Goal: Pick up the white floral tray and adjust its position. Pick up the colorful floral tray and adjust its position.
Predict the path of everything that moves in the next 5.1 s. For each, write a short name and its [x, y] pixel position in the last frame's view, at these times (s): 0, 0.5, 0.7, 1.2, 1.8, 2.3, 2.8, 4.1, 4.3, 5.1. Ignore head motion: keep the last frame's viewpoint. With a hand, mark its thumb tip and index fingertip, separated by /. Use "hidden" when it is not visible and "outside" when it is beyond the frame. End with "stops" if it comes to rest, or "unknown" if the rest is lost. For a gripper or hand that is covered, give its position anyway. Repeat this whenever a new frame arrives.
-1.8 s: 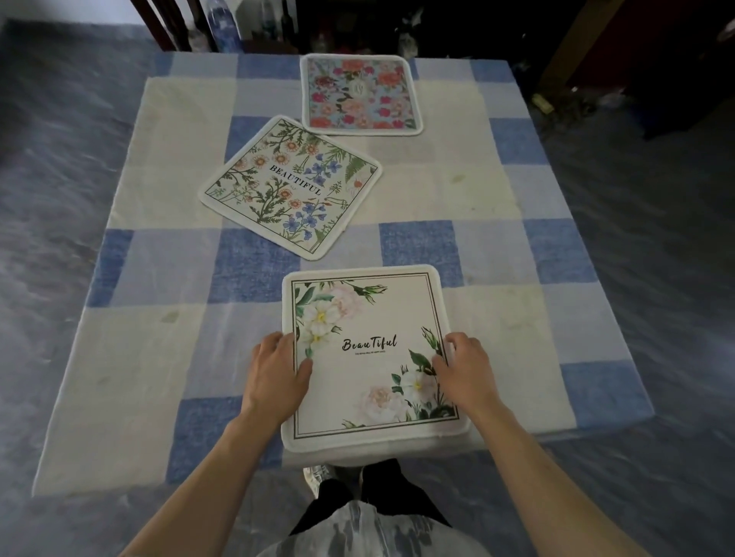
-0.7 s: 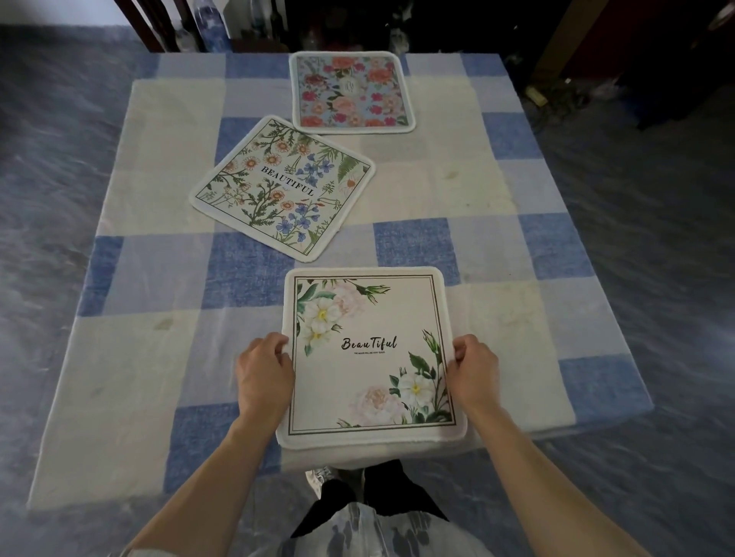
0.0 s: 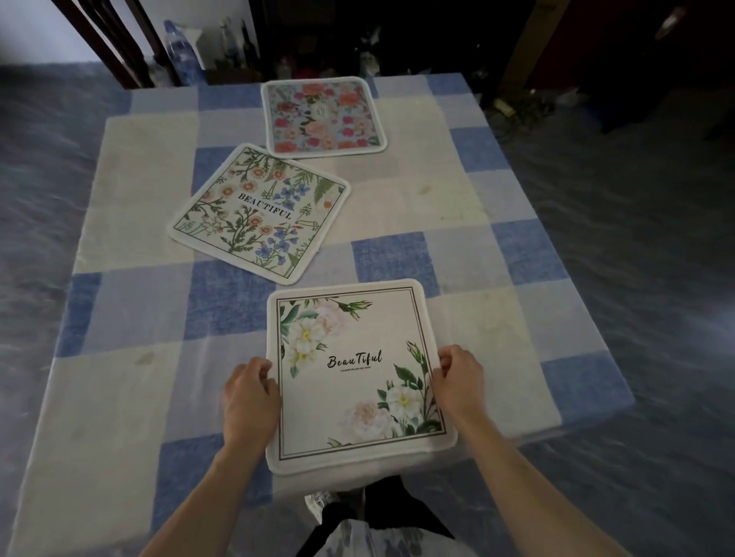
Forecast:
left hand: [265, 380]/[269, 369] [274, 378]/[268, 372] [286, 361]/[259, 348] [261, 345]/[257, 336] [237, 410]/[236, 401] [122, 426]/[131, 415] outside outside outside [95, 79]/[111, 80]
right hand: [442, 371]/[438, 357] [433, 363]/[436, 347] [416, 353]/[426, 334] [413, 331]/[425, 308] [416, 377]/[424, 348] [354, 399]/[366, 363] [160, 419]/[193, 376] outside outside/[25, 213] [129, 166]/[160, 166]

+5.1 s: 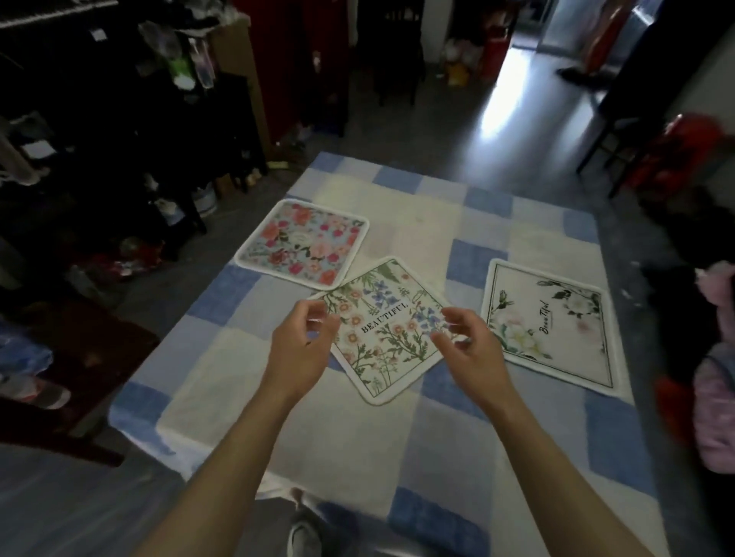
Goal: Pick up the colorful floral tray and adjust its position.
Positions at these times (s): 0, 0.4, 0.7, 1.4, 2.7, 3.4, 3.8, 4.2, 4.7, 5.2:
square tray with colorful wildflowers: [384, 320] [384, 320] [384, 320] [384, 320] [385, 317] [387, 315] [393, 318] [394, 306] [383, 334] [384, 372]
left hand: [336, 314]/[330, 308] [366, 293]/[361, 289] [356, 286]/[351, 283] [334, 298]/[326, 300] [331, 332]/[320, 324] [342, 335]/[339, 319] [338, 324]/[338, 308] [336, 293]/[338, 277] [326, 296]/[331, 282] [328, 330]/[333, 318]
right hand: [434, 332]/[441, 312] [453, 334]/[464, 316] [448, 313]/[458, 301] [433, 291]/[440, 281] [440, 287]/[436, 284] [443, 287]/[440, 287] [458, 296]/[453, 295] [472, 311]/[466, 307] [468, 363]/[467, 364] [471, 406]/[470, 408]

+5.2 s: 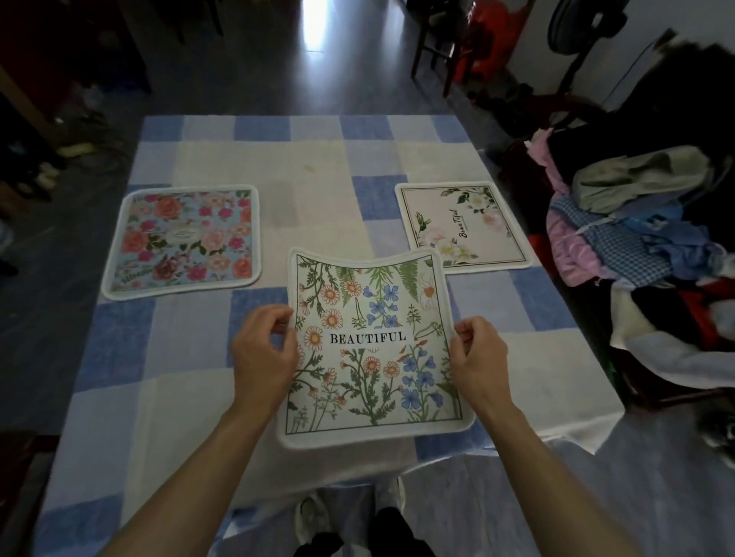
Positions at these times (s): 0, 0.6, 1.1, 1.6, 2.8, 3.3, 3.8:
square tray with colorful wildflowers: [369, 341] [355, 350] [355, 355] [353, 356] [356, 360] stops
left hand: [291, 328]/[291, 313] [289, 336]/[290, 326] [283, 358]/[279, 344] [286, 397]/[275, 382] [289, 424]/[285, 413] [292, 405]/[285, 386] [291, 417]/[289, 413]
right hand: [456, 332]/[457, 334] [430, 347]/[431, 349] [429, 357]/[431, 352] [413, 388]/[422, 368] [420, 393]/[429, 377] stops

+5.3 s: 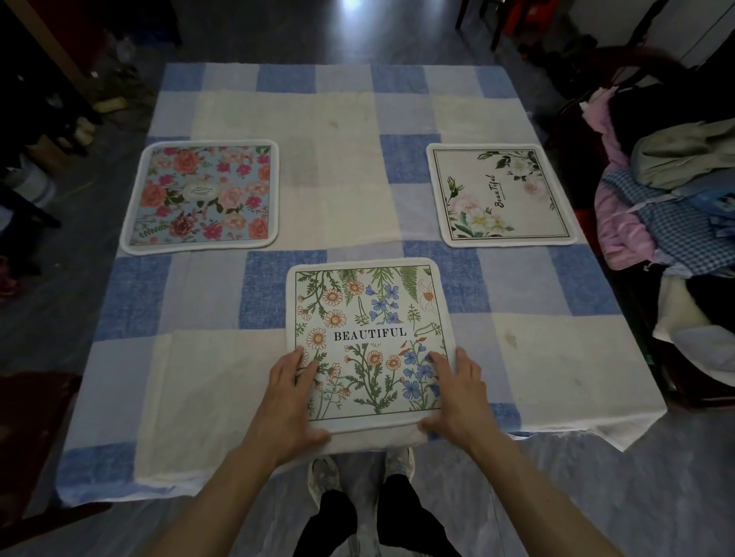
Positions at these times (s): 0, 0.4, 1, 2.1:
left hand: [336, 433]/[311, 353] [336, 431]/[314, 357] [317, 381]/[299, 353] [308, 370]/[296, 346]
right hand: [414, 423]/[432, 352] [414, 419]/[434, 349] [407, 391]/[444, 344] [413, 379]/[445, 343]

